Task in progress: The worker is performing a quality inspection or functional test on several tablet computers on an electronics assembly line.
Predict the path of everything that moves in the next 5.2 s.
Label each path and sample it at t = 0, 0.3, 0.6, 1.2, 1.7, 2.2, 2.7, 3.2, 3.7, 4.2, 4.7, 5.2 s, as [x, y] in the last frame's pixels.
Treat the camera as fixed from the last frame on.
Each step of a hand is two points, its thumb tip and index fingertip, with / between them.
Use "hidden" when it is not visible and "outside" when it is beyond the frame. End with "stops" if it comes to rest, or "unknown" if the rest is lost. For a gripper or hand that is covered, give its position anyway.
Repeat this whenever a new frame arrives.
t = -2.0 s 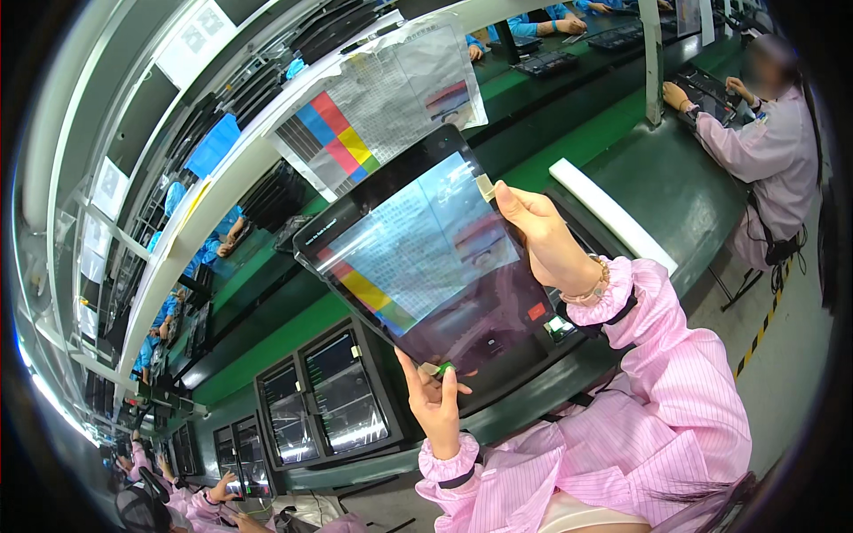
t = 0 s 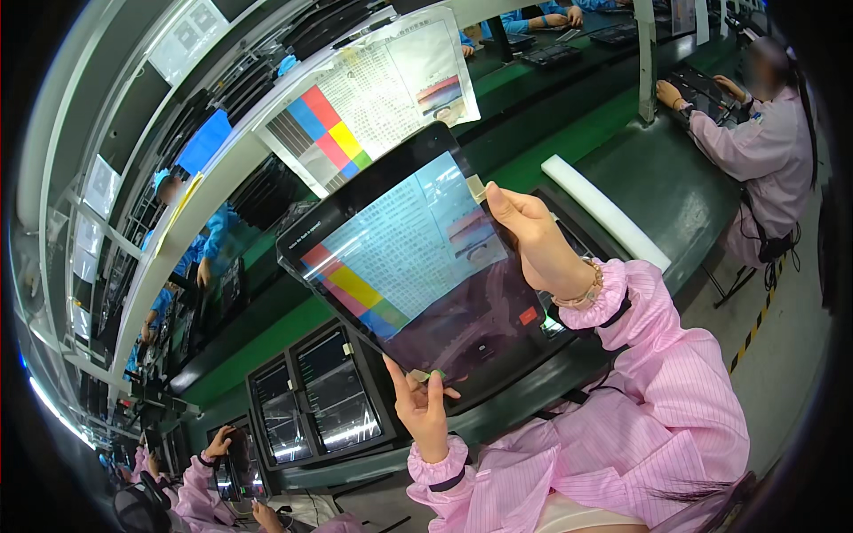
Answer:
black tablet: [420, 266] [422, 279] [451, 300] [456, 317] stops
black tablet: [573, 243] [573, 243] [573, 243] [573, 243] [573, 243] [535, 262] [535, 256] [548, 273] [541, 281] [511, 298] [523, 314] [459, 280]
left hand: [438, 379]/[384, 355] [407, 387]/[380, 362] [410, 380]/[425, 374] [412, 361]/[404, 350] [465, 414]/[452, 394] [470, 413]/[454, 394] [471, 401]/[467, 379] [466, 376]/[455, 367] [455, 379]/[440, 368] [477, 381]/[502, 357] [471, 387]/[479, 368] [410, 361]/[419, 345]
right hand: [496, 188]/[455, 208] [495, 201]/[459, 225] [479, 210]/[453, 221] [573, 264]/[574, 241] [579, 237]/[579, 231] [575, 227]/[568, 234] [601, 223]/[586, 220] [640, 266]/[622, 254] [638, 277]/[624, 267] [621, 290]/[608, 281] [568, 253]/[553, 219] [528, 227]/[490, 230]

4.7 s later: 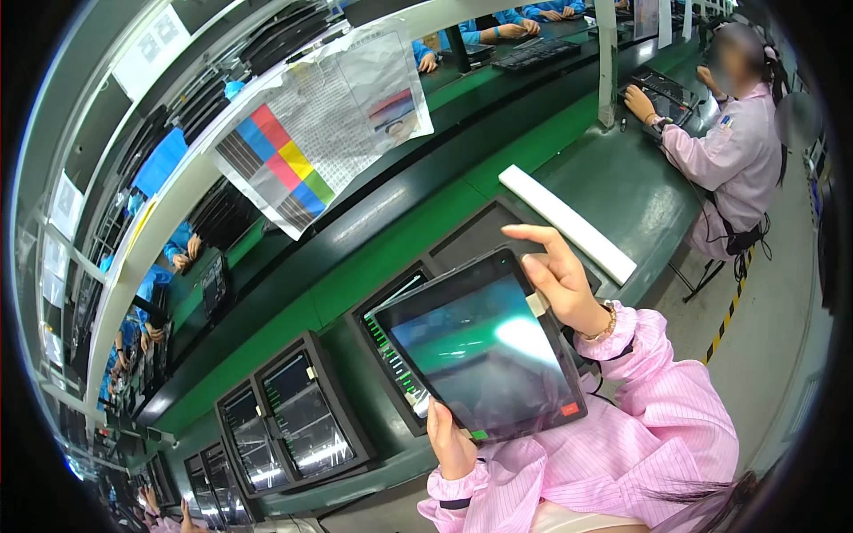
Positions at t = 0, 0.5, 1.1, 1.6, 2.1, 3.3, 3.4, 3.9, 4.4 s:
black tablet: [477, 346] [413, 309] [344, 206] [355, 220] [384, 241] [366, 281] stops
left hand: [437, 408]/[443, 388] [371, 387]/[379, 369] [366, 314]/[355, 297] [359, 318]/[327, 294] [339, 286]/[305, 273] [418, 411]/[337, 384] [415, 412]/[336, 385] stops
right hand: [527, 270]/[509, 235] [482, 245]/[443, 249] [388, 131]/[363, 147] [400, 145]/[374, 154] [458, 170]/[429, 169] [464, 202]/[423, 206] [461, 204]/[419, 207] stops

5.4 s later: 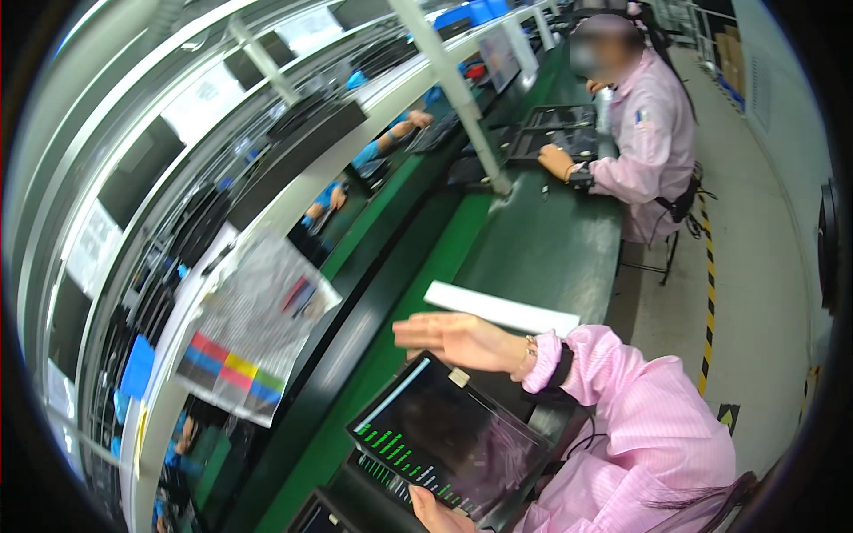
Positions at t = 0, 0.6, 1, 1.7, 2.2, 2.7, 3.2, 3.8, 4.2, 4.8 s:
black tablet: [389, 480] [389, 480] [399, 467] outside outside outside outside stops
black tablet: [450, 437] [466, 389] [470, 389] [375, 507] outside outside stops
black two-slot tray: [420, 460] [420, 460] [433, 431] outside outside outside stops
white foam strip: [504, 309] [504, 309] [504, 309] [504, 309] [504, 309] [504, 301] [567, 271] stops
black two-slot tray: hidden hidden hidden hidden hidden [462, 190] [462, 190] [455, 196] [439, 209] [412, 352]
black tablet: hidden hidden hidden hidden hidden [456, 207] [456, 207] [447, 214] [428, 221] [400, 389]
black tablet: hidden hidden hidden hidden hidden [467, 169] [467, 169] [463, 172] [454, 184] [422, 308]
left hand: [418, 488]/[417, 475] [427, 423]/[437, 414] [424, 528]/[413, 531] outside outside outside [487, 311]/[485, 298] [465, 260]/[452, 247] [423, 255]/[417, 247] [443, 461]/[433, 453]
right hand: [436, 323]/[410, 326] [528, 352]/[514, 347] [509, 349]/[506, 333] [417, 461]/[420, 435] [357, 524]/[369, 504] [543, 320]/[542, 300] [579, 304]/[578, 282] [582, 306]/[579, 290] [579, 302]/[576, 285] [580, 314]/[580, 281]

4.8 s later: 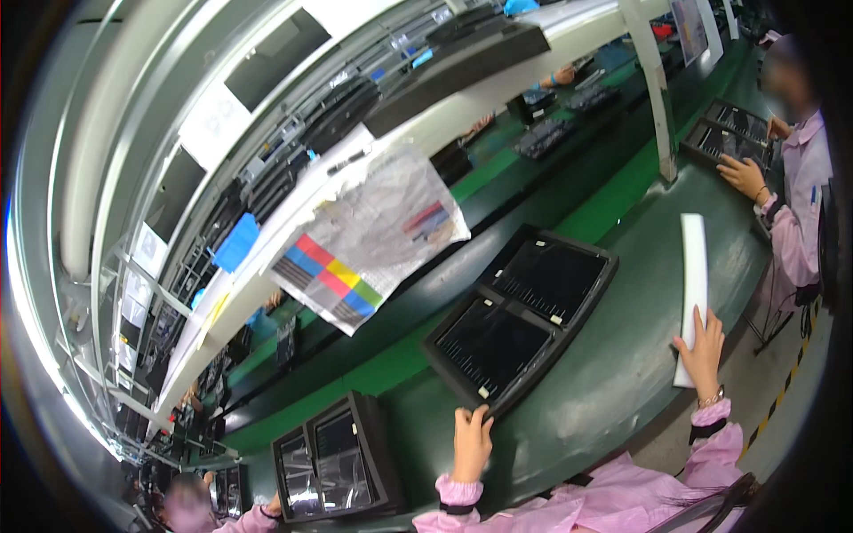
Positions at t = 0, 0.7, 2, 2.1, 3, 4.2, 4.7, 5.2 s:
white foam strip: [694, 298] [592, 336] [637, 326] [616, 324] [519, 345] [607, 298] stops
black two-slot tray: [520, 314] [490, 407] [504, 401] stops
black tablet: [490, 346] [455, 437] [463, 422] stops
black tablet: [549, 277] [527, 379] [546, 374] stops
left hand: [492, 425]/[488, 412] [433, 482]/[409, 464] [470, 501]/[423, 478] [464, 497]/[417, 474] [494, 489]/[469, 467] [452, 496]/[440, 485] [426, 467]/[416, 454] [427, 437]/[418, 421]
right hand: [683, 345]/[700, 311] [613, 360]/[601, 334] [657, 391]/[650, 360] [633, 393]/[628, 360] [546, 418]/[534, 392] [610, 370]/[604, 346] [552, 367]/[528, 355] [538, 369]/[518, 359]

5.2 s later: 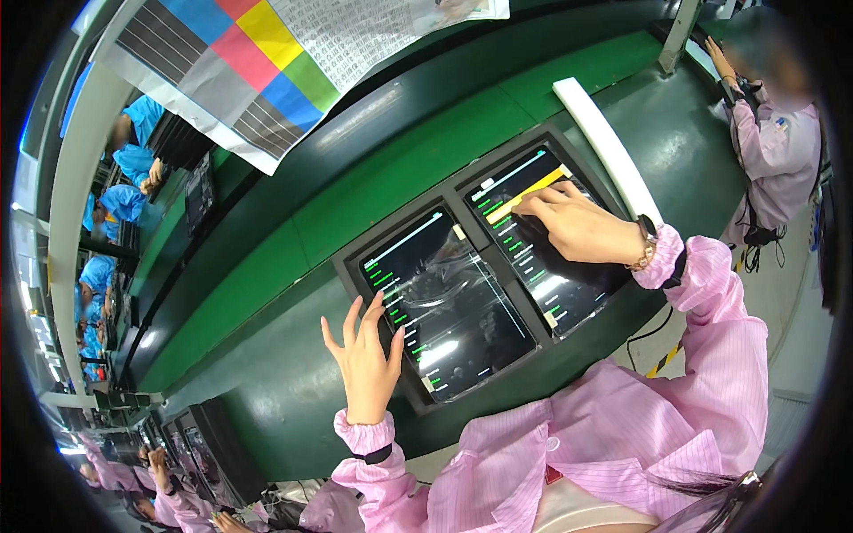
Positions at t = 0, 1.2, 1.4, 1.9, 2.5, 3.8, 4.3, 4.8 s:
black tablet: [446, 304] [429, 309] [433, 334] [452, 349] [438, 348] [382, 140] [442, 233] [436, 235]
left hand: [398, 335]/[382, 314] [378, 357]/[389, 345] [389, 396]/[390, 368] [408, 410]/[412, 379] [381, 420]/[378, 380] [373, 284]/[324, 243] [345, 317]/[295, 273] [399, 430]/[346, 354]
right hand: [554, 231]/[528, 215] [608, 271]/[593, 251] [569, 263]/[541, 217] [559, 296]/[550, 233] [560, 277]/[496, 302] [490, 65]/[432, 94] [590, 175]/[530, 184] [628, 185]/[561, 189]

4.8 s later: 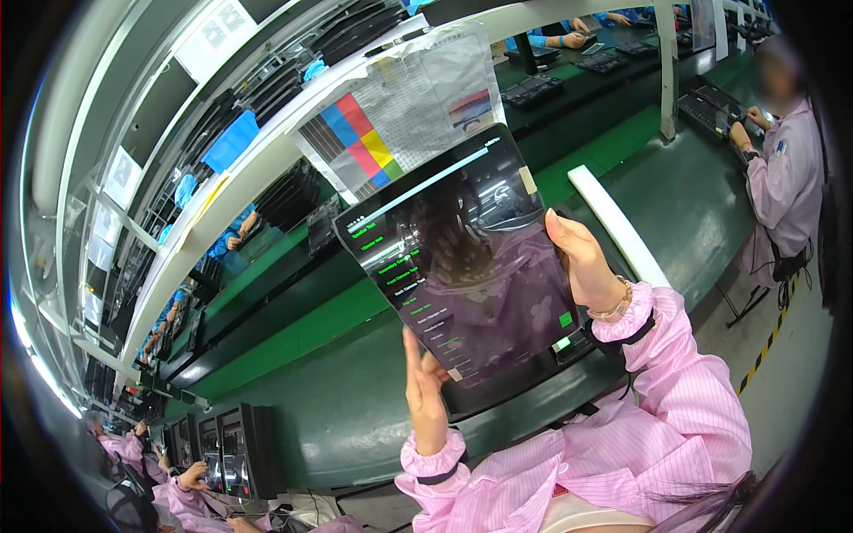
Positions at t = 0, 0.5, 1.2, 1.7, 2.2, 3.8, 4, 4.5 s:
black tablet: [460, 260] [448, 278] [448, 279] [448, 279] [442, 295] [450, 345] hidden hidden
black tablet: [573, 340] [573, 340] [573, 340] [573, 340] [573, 340] [529, 299] [515, 336] [486, 330]
left hand: [422, 373]/[400, 335] [446, 400]/[405, 369] [459, 406]/[405, 370] [459, 411]/[407, 373] [419, 402]/[399, 367] [482, 370]/[489, 350] [468, 391]/[473, 375] [447, 398]/[449, 388]
right hand: [553, 216]/[517, 225] [544, 238]/[504, 249] unknown

